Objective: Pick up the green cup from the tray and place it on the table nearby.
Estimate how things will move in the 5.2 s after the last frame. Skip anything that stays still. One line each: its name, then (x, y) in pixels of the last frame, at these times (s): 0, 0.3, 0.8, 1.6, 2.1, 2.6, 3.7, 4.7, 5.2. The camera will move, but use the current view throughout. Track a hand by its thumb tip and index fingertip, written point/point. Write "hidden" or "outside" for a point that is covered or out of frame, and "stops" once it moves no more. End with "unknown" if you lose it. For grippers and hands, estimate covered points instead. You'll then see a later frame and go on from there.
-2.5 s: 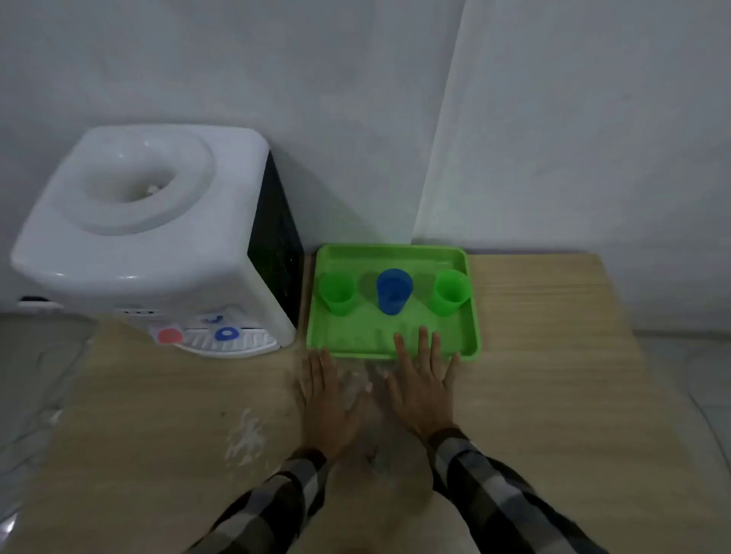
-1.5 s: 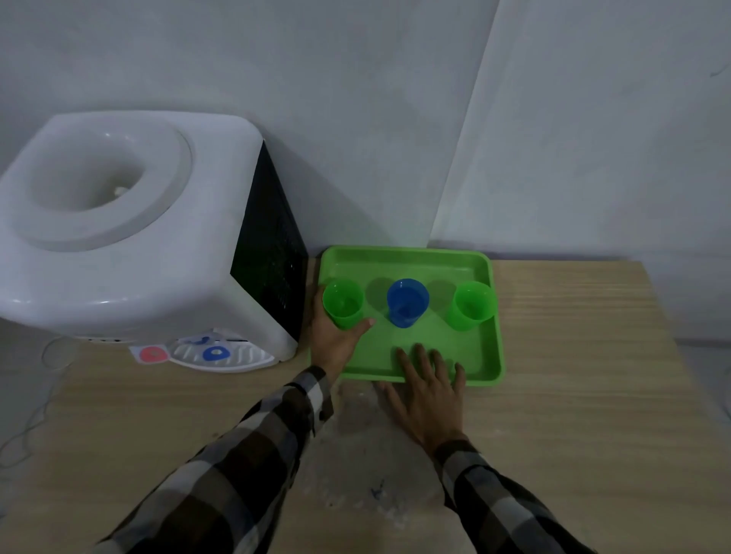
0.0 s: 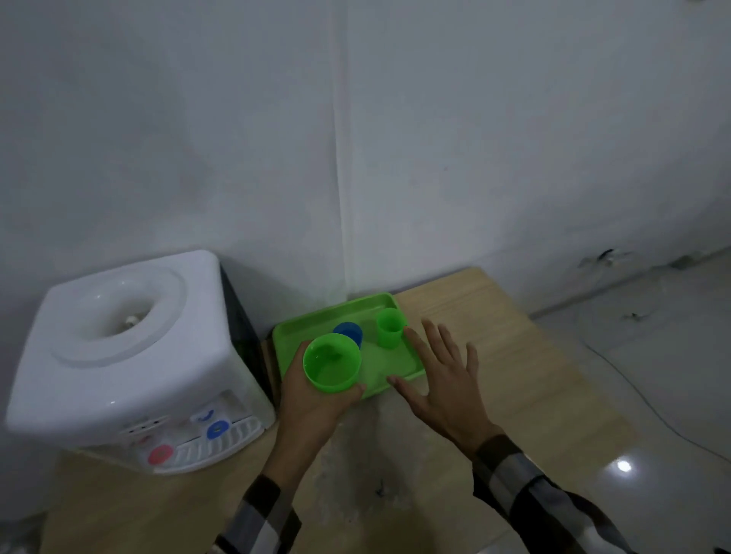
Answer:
green plastic cup: (332, 363) (378, 362) (603, 387) outside outside outside outside outside outside
left hand: (365, 388)/(337, 352) (414, 395)/(387, 346) (648, 439)/(605, 371) outside outside outside outside outside outside
right hand: (391, 376)/(408, 329) (452, 368)/(477, 310) (708, 427)/outside outside outside outside outside outside outside

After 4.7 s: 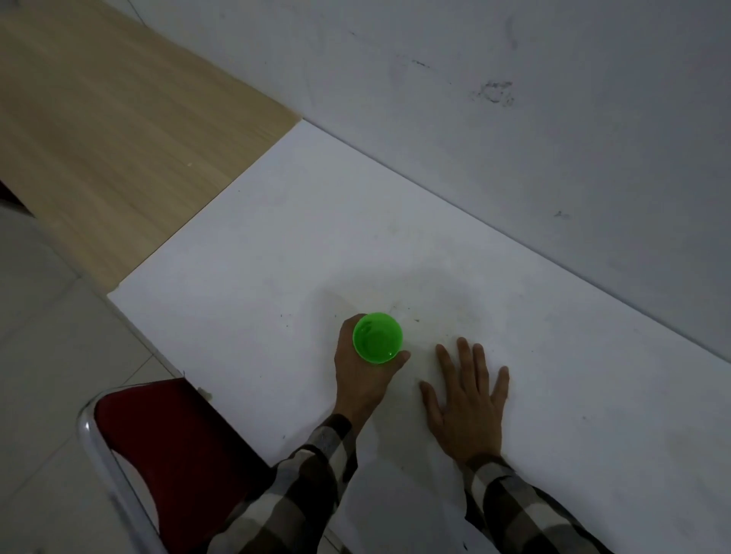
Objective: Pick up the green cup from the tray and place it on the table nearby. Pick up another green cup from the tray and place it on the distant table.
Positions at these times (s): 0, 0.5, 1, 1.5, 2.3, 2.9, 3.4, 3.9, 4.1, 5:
left hand: (408, 355)/(369, 321) (386, 414)/(314, 362) outside outside unknown
right hand: (429, 386)/(447, 349) (447, 395)/(464, 351) outside/(488, 455) outside unknown

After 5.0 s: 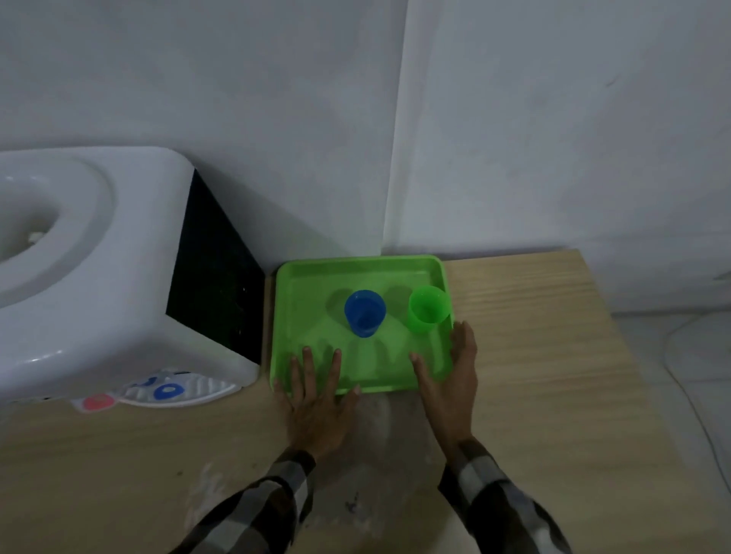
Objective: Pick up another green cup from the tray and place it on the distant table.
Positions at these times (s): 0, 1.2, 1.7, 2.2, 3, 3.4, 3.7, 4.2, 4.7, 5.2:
green plastic cup: (427, 310) (458, 316) (569, 438) outside hidden hidden hidden hidden hidden hidden
left hand: (355, 389)/(330, 350) (357, 386)/(327, 347) (367, 403)/(339, 326) outside/(609, 521) unknown
right hand: (413, 357)/(463, 325) (422, 330)/(462, 305) (482, 440)/(564, 411) outside unknown

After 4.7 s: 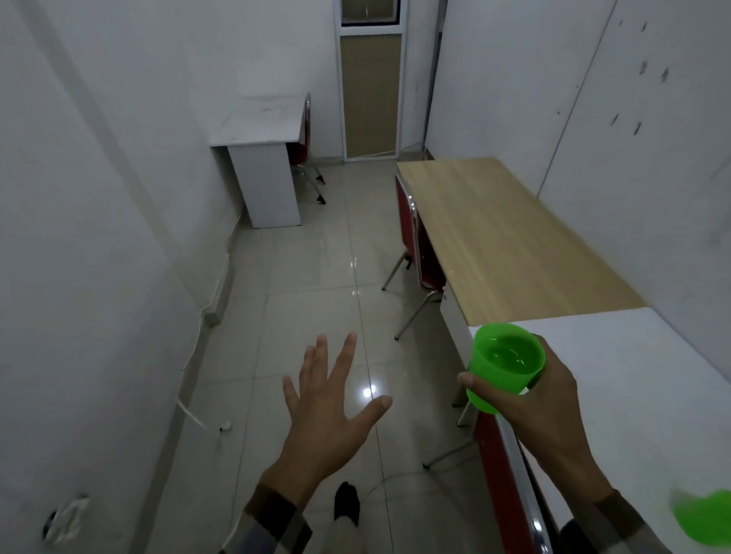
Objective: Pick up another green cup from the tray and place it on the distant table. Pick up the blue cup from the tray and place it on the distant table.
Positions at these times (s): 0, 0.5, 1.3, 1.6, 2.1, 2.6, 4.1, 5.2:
green plastic cup: (504, 364) (447, 229) (456, 171) (453, 165) (460, 179) (473, 196) stops
left hand: (390, 393)/(348, 330) (375, 245)/(358, 207) (407, 167)/(399, 155) (416, 166)/(412, 157) (423, 180)/(423, 175) (420, 188)/(423, 174) (421, 169)/(420, 156) (370, 179)/(358, 161)
right hand: (469, 384)/(495, 339) (420, 231)/(446, 214) (435, 167)/(455, 164) (434, 160)/(454, 158) (444, 174)/(464, 171) (459, 191)/(479, 193) (444, 180)/(463, 182) (412, 193)/(432, 184)

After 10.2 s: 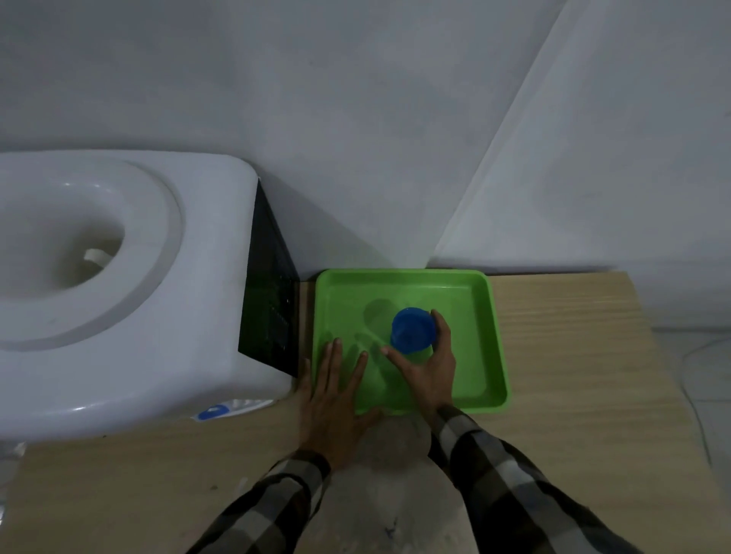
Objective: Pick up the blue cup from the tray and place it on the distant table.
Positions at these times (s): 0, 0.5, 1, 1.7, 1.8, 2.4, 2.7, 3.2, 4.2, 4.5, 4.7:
blue plastic cup: (413, 330) (413, 329) (465, 364) outside outside hidden hidden hidden hidden hidden hidden
left hand: (383, 405)/(361, 354) (382, 403)/(363, 358) (383, 405)/(366, 360) outside outside outside outside outside outside outside outside
right hand: (382, 348)/(428, 312) (381, 339)/(417, 315) (426, 378)/(468, 347) outside unknown

